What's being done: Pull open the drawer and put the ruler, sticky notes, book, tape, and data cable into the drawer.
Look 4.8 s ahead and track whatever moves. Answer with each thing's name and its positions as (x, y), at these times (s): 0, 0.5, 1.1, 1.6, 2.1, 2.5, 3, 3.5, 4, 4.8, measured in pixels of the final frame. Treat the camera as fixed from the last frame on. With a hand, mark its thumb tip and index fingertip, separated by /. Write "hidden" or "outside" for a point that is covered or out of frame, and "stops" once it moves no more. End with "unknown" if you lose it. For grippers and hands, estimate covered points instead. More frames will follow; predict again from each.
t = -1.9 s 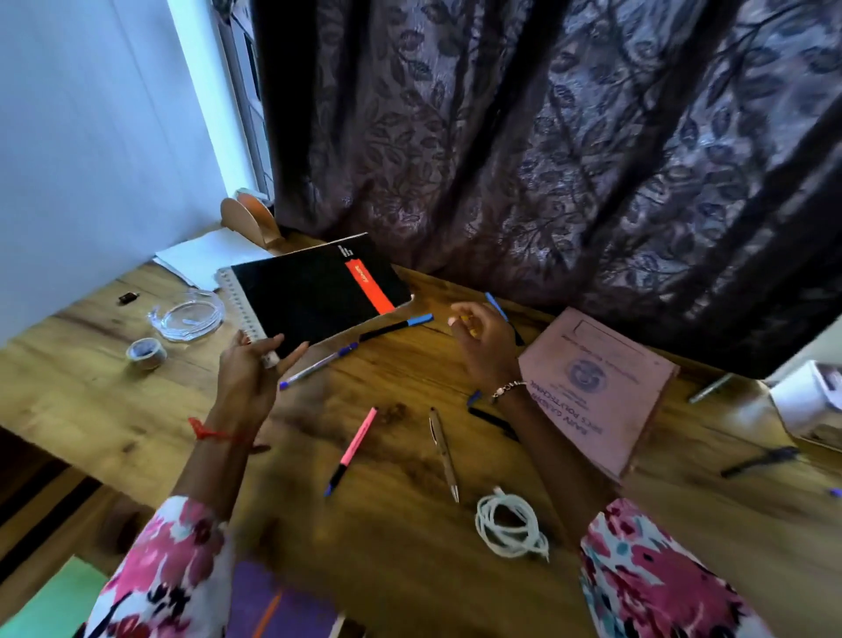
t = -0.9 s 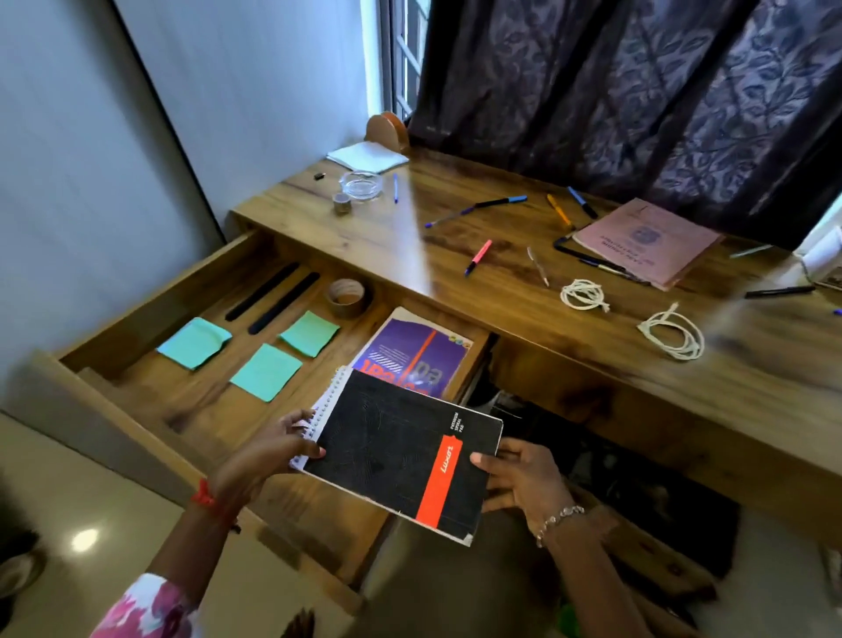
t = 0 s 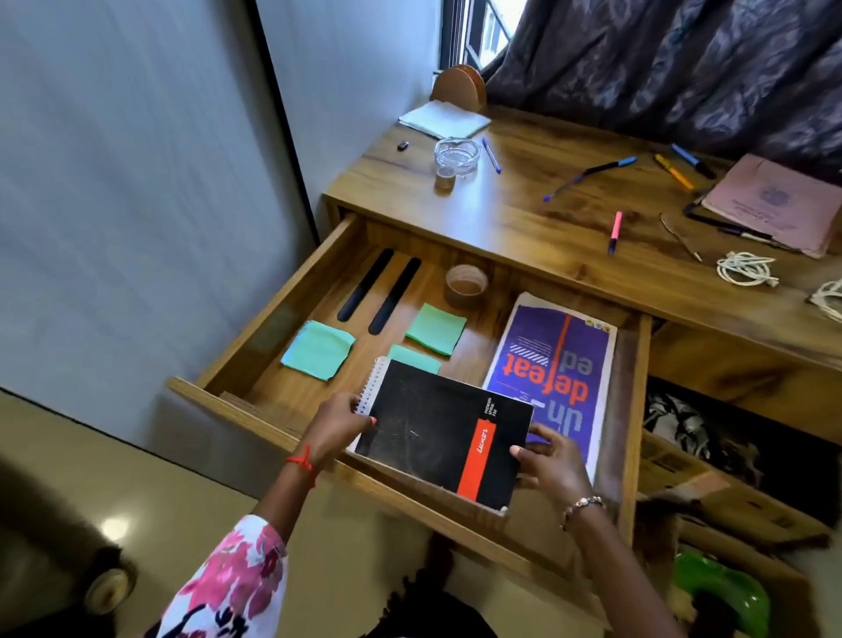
black spiral notebook with red stripe: (441, 433) (449, 419) (454, 418) (485, 478) (442, 453) (439, 440) (548, 380) (572, 365) (572, 365) (579, 355)
left hand: (376, 414)/(366, 399) (395, 388)/(383, 371) (389, 377)/(382, 379) (347, 378)/(341, 382) (347, 383)/(341, 391) (363, 396)/(363, 400) (420, 374)/(426, 356) (430, 408)/(442, 383) (427, 411)/(441, 388) (421, 343)/(432, 316)
right hand: (513, 451)/(516, 430) (517, 443)/(523, 426) (515, 443)/(518, 422) (528, 447)/(527, 439) (496, 440)/(494, 419) (497, 446)/(492, 423) (531, 402)/(559, 420) (543, 409)/(555, 389) (555, 401)/(553, 408) (547, 393)/(545, 389)

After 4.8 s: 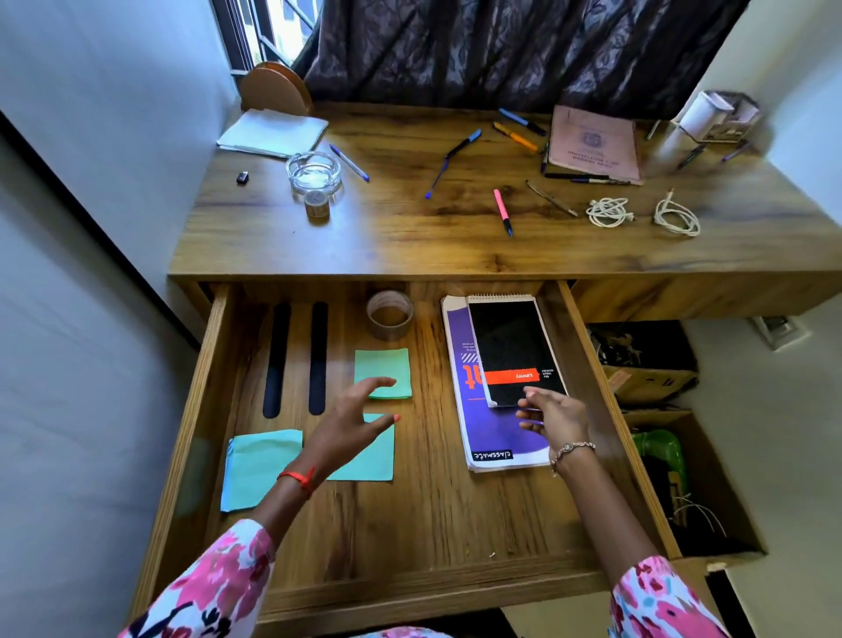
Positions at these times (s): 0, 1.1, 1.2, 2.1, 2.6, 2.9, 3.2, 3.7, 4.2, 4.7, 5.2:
small tape roll: (317, 205) (317, 205) (317, 205) (417, 352) (434, 382) stops
small black USB drive: (242, 178) (242, 178) (242, 178) (242, 178) (242, 178) (242, 178) (242, 178) (242, 178) (259, 208) (278, 240) (430, 423)
left hand: (399, 413)/(393, 375) (304, 271)/(286, 231) (304, 271)/(286, 231) (303, 271)/(280, 240) (304, 304)/(284, 255) (289, 286)/(287, 258) (258, 265)/(258, 236) (256, 263)/(243, 224) (257, 266)/(242, 223) (260, 266)/(243, 225) (279, 307)/(260, 273)
right hand: (529, 395)/(523, 392) (334, 227)/(330, 196) (327, 229)/(316, 192) (415, 363)/(417, 360) (432, 385)/(435, 377) (425, 364)/(429, 362) (370, 270)/(373, 271) (260, 211)/(248, 181) (240, 205)/(234, 181) (279, 241)/(275, 234) (431, 427)/(421, 414)

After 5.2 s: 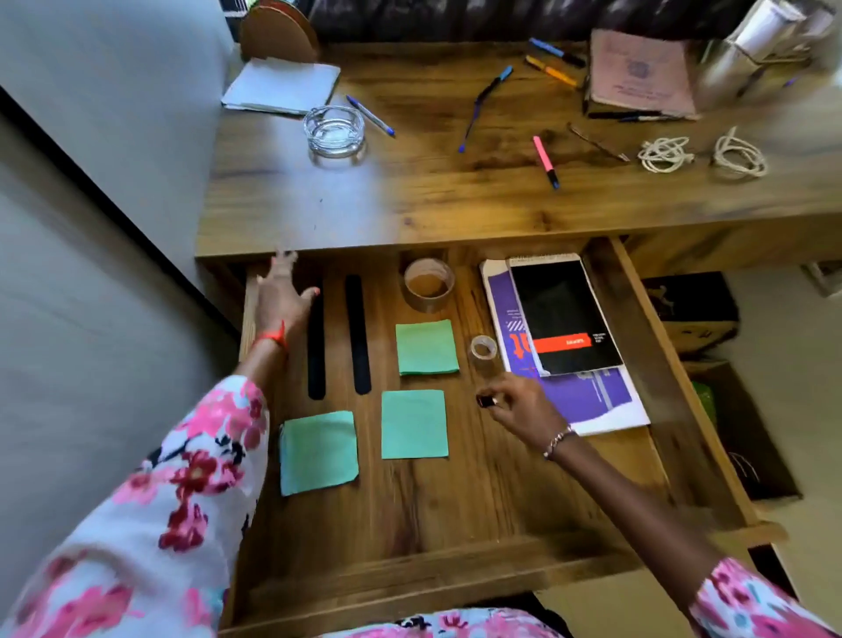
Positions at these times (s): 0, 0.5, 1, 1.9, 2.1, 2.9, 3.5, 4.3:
small black USB drive: (485, 400) (486, 432) stops
loosely coiled white cable: (739, 155) (739, 155) (739, 155) (739, 155) (739, 155) (739, 155) (742, 146) (642, 209)
left hand: (317, 288)/(293, 252) (424, 405)/(417, 397) (561, 385)/(550, 366) (806, 328)/(786, 287) (777, 286)/(759, 253) (705, 227)/(683, 198) (721, 211)/(706, 178) (620, 341)/(601, 326)
right hand: (490, 405)/(478, 393) (502, 444)/(490, 430) (586, 422)/(577, 404) outside outside/(839, 334) (788, 210)/(787, 170) (745, 160)/(730, 154) (660, 242)/(658, 240)

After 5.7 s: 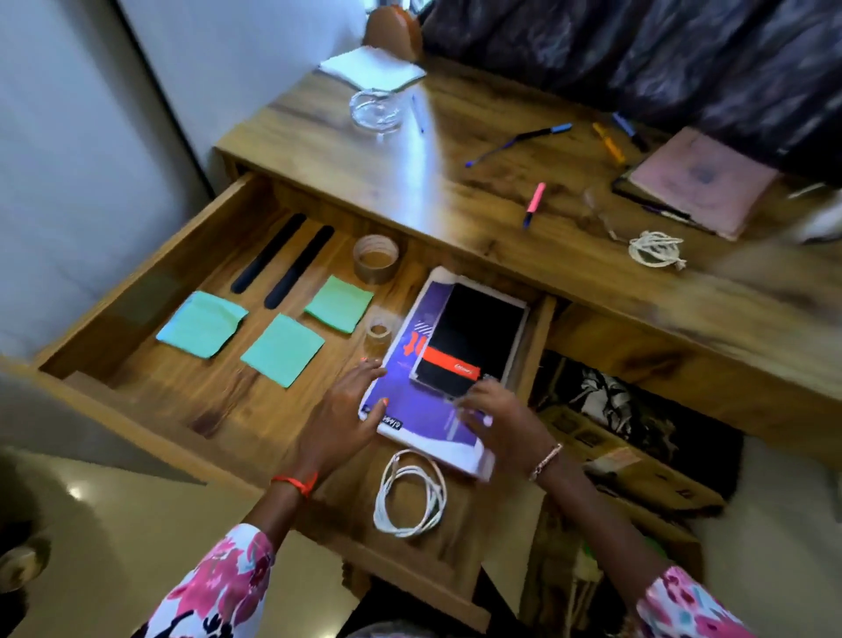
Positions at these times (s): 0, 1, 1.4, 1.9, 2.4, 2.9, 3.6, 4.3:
tightly coiled white cable: (655, 250) (651, 248) (580, 259) (271, 387) (219, 410) (138, 383) stops
wooden drawer: (322, 375) (322, 375) (322, 375) (322, 375) (322, 375) (322, 375) (333, 342) (351, 302)
left hand: (387, 396)/(385, 365) (563, 308)/(571, 267) (493, 309)/(488, 264) (212, 370)/(234, 325) (191, 405)/(214, 360) (183, 474)/(227, 395) (207, 442)/(243, 366) (256, 366)/(291, 299)
right hand: (461, 418)/(458, 416) (646, 260)/(635, 246) (566, 284)/(569, 254) (317, 434)/(293, 396) (288, 452)/(267, 433) (243, 446)/(274, 422) (254, 440)/(313, 396) (304, 379)/(349, 330)

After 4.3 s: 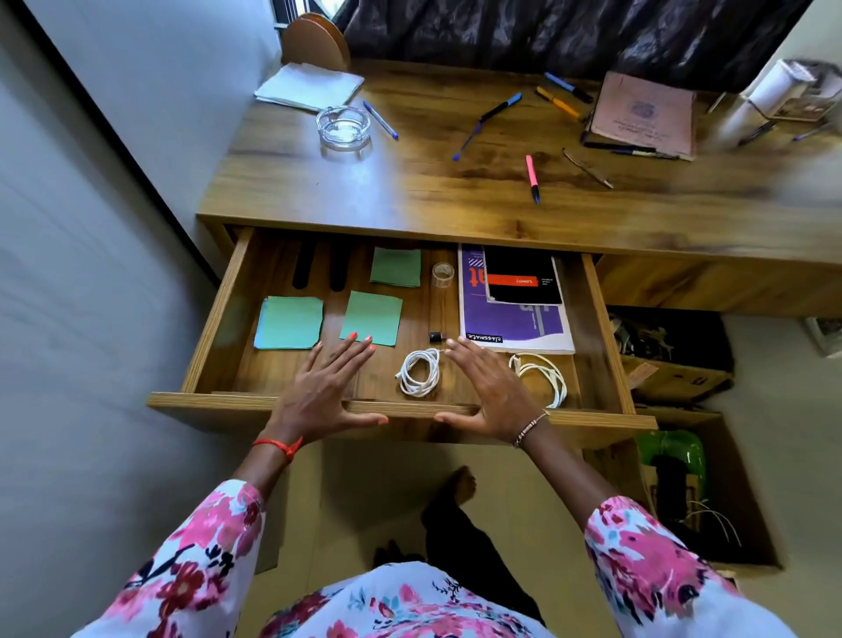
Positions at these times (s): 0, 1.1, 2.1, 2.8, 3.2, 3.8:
wooden drawer: (408, 322) (406, 282) (404, 290) (399, 290) stops
left hand: (389, 416)/(372, 340) (399, 261)/(388, 214) (406, 226)/(390, 209) (404, 239)/(396, 215) (396, 254)/(394, 221) (471, 246)/(481, 214)
right hand: (434, 410)/(445, 348) (437, 270)/(452, 226) (440, 275)/(446, 233) (462, 268)/(448, 240) (460, 269)/(449, 240) (514, 268)/(509, 227)

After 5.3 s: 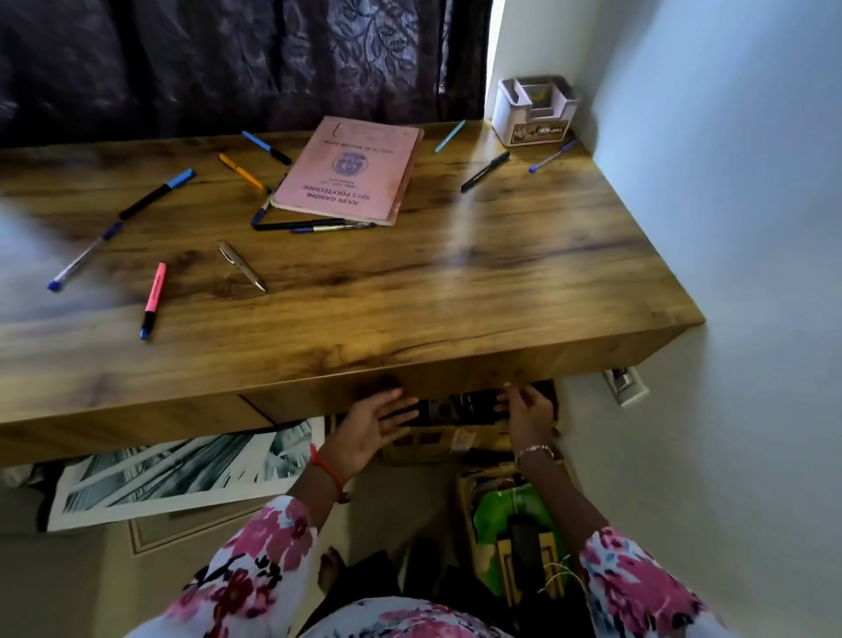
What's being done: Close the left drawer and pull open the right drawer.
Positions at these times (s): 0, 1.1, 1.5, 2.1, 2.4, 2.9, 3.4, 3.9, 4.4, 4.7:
wooden drawer: (467, 378) (467, 387) (478, 408) (484, 442) (485, 482) (499, 536) (511, 573) (532, 629) (532, 633) (521, 623)
left hand: (399, 396)/(409, 393) (360, 419)/(360, 417) (406, 467)/(418, 446) (400, 514)/(412, 491) (410, 591)/(423, 560) outside outside outside outside outside
right hand: (506, 386)/(498, 393) (501, 412)/(504, 406) (552, 414)/(583, 386) (500, 477)/(501, 493) (518, 551)/(522, 567) outside/(539, 636) outside outside outside outside

